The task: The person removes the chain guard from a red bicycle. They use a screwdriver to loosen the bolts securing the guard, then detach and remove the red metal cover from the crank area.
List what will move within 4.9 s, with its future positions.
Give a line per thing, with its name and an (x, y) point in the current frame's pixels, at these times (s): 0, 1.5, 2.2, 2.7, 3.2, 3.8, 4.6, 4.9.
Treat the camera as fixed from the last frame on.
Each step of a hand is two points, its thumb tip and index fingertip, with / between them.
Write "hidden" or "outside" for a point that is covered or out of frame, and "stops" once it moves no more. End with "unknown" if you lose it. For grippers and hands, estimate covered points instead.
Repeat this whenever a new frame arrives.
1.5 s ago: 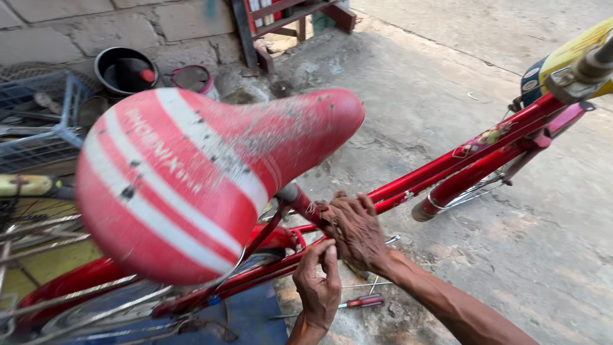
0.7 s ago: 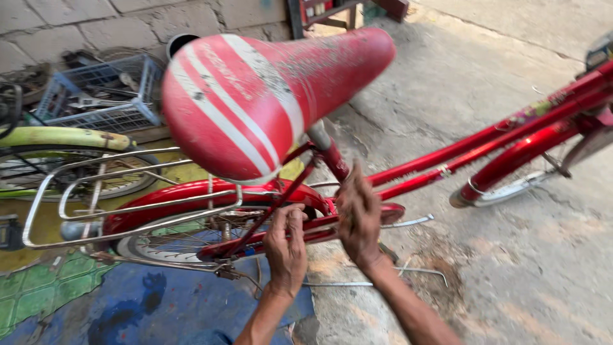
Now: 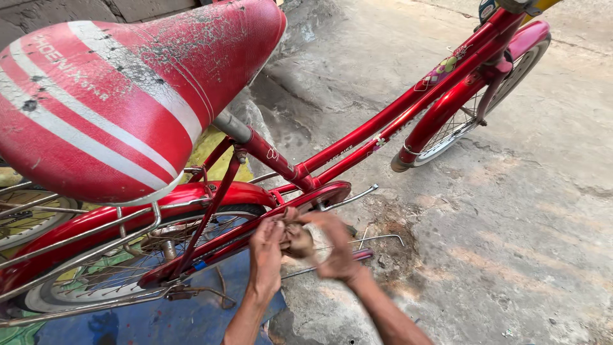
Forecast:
dirty brown rag: (300, 241) (256, 259) (252, 257) (238, 264) (238, 264) hidden hidden hidden
chrome bicycle crank arm: (349, 199) (316, 230) (351, 209) (316, 233) (342, 214) (322, 232) (351, 212) (350, 215)
left hand: (282, 222)/(292, 215) (247, 246)/(251, 246) (240, 245)/(243, 245) (222, 249)/(226, 256) (222, 247)/(226, 255) (257, 267)/(242, 238) (247, 262)/(244, 239) (248, 250)/(243, 248)
right hand: (307, 238)/(310, 218) (309, 243)/(298, 235) (375, 197)/(373, 183) (305, 250)/(305, 238) (358, 212)/(355, 194) (320, 254)/(319, 234) (367, 206)/(373, 186) (374, 211)/(380, 192)

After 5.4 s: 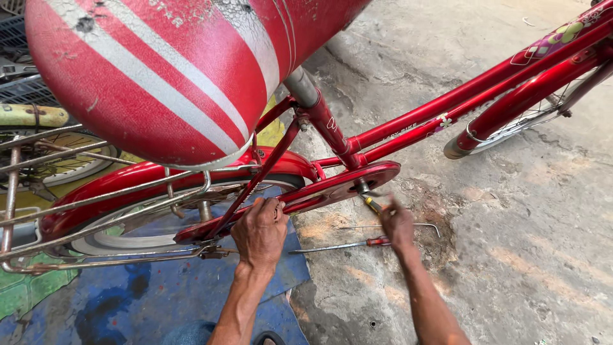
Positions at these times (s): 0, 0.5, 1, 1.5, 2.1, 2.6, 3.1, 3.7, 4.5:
dirty brown rag: hidden hidden hidden hidden hidden (312, 211) (320, 203) stops
chrome bicycle crank arm: (375, 195) (334, 199) (395, 181) (378, 194) (340, 193) (385, 170) (395, 168) (383, 183) (389, 176)
left hand: (285, 209)/(278, 205) (283, 206)/(275, 201) (311, 208)/(300, 196) (321, 198)/(312, 197) (313, 181)/(312, 182) (315, 186)/(307, 177) (321, 183)/(314, 174) stops
right hand: (385, 203)/(381, 189) (310, 219)/(302, 205) (417, 176)/(422, 157) (390, 197)/(395, 181) (310, 215)/(301, 209) (396, 173)/(399, 155) (426, 151)/(431, 147) (412, 170)/(405, 178) (425, 158)/(423, 163)

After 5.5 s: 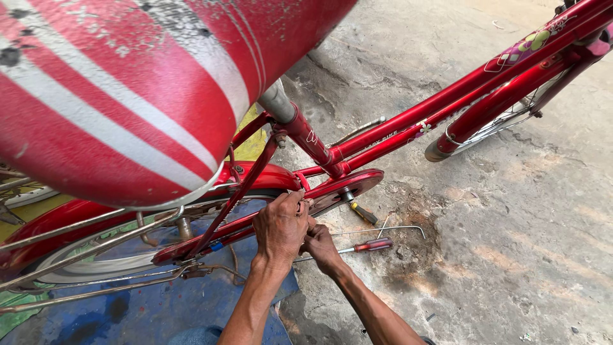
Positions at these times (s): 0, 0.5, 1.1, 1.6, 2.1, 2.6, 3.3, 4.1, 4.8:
dirty brown rag: (302, 228) (297, 230) (314, 224) (313, 218) (312, 214) (311, 210) (298, 212) (306, 193) (328, 279)
chrome bicycle crank arm: (329, 208) (351, 190) (376, 187) (377, 187) (371, 189) (345, 200) (321, 203) (340, 181) (370, 181)
left hand: (307, 204)/(301, 194) (298, 199)/(296, 199) (312, 204)/(306, 189) (319, 188)/(317, 184) (321, 197)/(319, 188) (320, 191)/(318, 182) (318, 196)/(310, 187) (283, 183)/(288, 182) (329, 273)/(320, 274)
right hand: (294, 232)/(289, 232) (351, 193)/(347, 178) (398, 172)/(402, 168) (394, 164)/(400, 159) (398, 170)/(399, 171) (349, 196)/(341, 205) (287, 229)/(277, 227) (328, 196)/(322, 186) (381, 174)/(376, 162)

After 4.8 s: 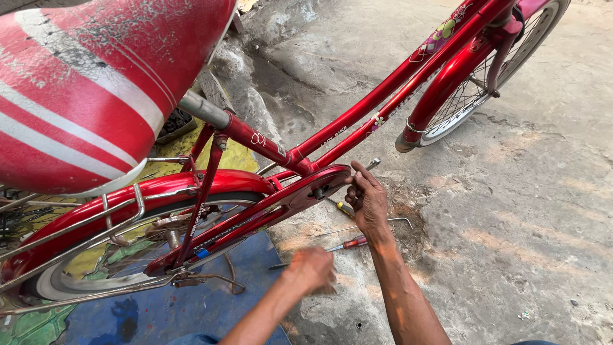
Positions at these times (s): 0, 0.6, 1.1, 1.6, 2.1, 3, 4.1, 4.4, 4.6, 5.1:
chrome bicycle crank arm: (347, 181) (340, 189) (338, 187) (338, 187) (338, 187) (338, 187) (341, 186) (339, 188) (336, 192) (307, 206)
left hand: (325, 276)/(316, 278) (328, 173)/(317, 131) (327, 176)/(314, 133) (327, 174)/(313, 127) (322, 171)/(312, 127) (311, 168)/(313, 138) (326, 182)/(323, 112) (296, 154)/(302, 125) (275, 148)/(274, 133) (272, 154)/(271, 139)
right hand: (358, 174)/(353, 162) (384, 159)/(372, 154) (380, 125)/(345, 131) (370, 127)/(341, 139) (367, 126)/(342, 141) (361, 126)/(344, 143) (362, 175)/(364, 164) (360, 176)/(359, 165) (349, 182)/(348, 173) (292, 217)/(289, 209)

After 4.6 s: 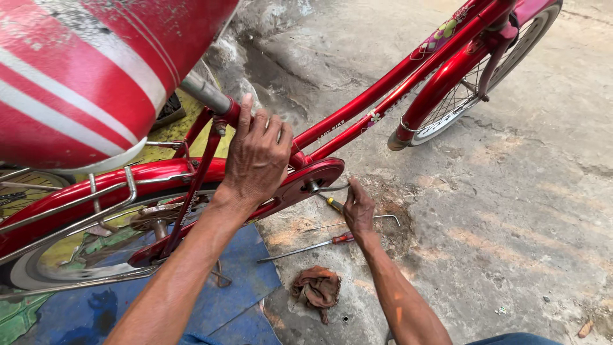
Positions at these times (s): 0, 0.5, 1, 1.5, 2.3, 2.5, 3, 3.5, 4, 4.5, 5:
chrome bicycle crank arm: (333, 189) (304, 201) (291, 193) (341, 179) (339, 180) (339, 180) (339, 180) (331, 190) (293, 206) (297, 202) (342, 175)
left hand: (278, 141)/(279, 126) (275, 147)/(275, 132) (273, 143)/(276, 133) (277, 145)/(277, 136) (286, 155)/(288, 140) (284, 155)/(287, 140) (292, 166)/(288, 161) (299, 174)/(288, 165) (297, 175)/(290, 165) (333, 165)/(300, 169) (297, 177)/(297, 170)
right hand: (347, 179)/(347, 169) (289, 212)/(285, 204) (274, 204)/(268, 202) (372, 160)/(367, 154) (317, 187)/(334, 157) (320, 185)/(334, 159) (338, 185)/(345, 155) (346, 189)/(339, 175) (276, 219)/(269, 212) (301, 199)/(297, 193) (360, 166)/(363, 150)

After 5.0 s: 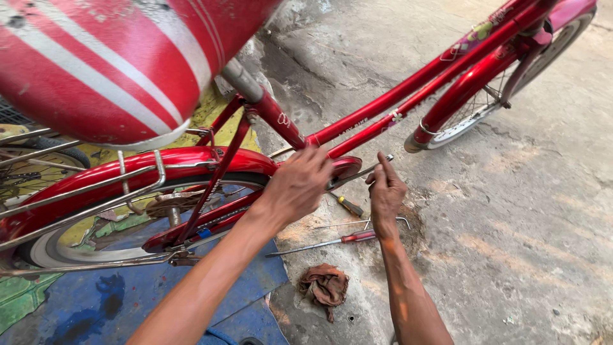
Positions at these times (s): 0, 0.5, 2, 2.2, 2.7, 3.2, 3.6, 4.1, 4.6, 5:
chrome bicycle crank arm: (360, 173) (331, 198) (359, 171) stops
left hand: (317, 172)/(317, 166) (284, 193)/(287, 174) (283, 196)/(282, 170) (288, 189)/(287, 177) (302, 191)/(296, 179) (264, 199)/(266, 181) (253, 206)/(253, 183) stops
right hand: (379, 166)/(382, 150) (319, 208)/(325, 194) (315, 180)/(312, 174) (316, 182)/(317, 174) (315, 182)/(318, 175) (288, 200)/(297, 178) (283, 200)/(291, 181) (281, 197)/(283, 186) (280, 198)/(282, 188) (295, 202)/(300, 194)

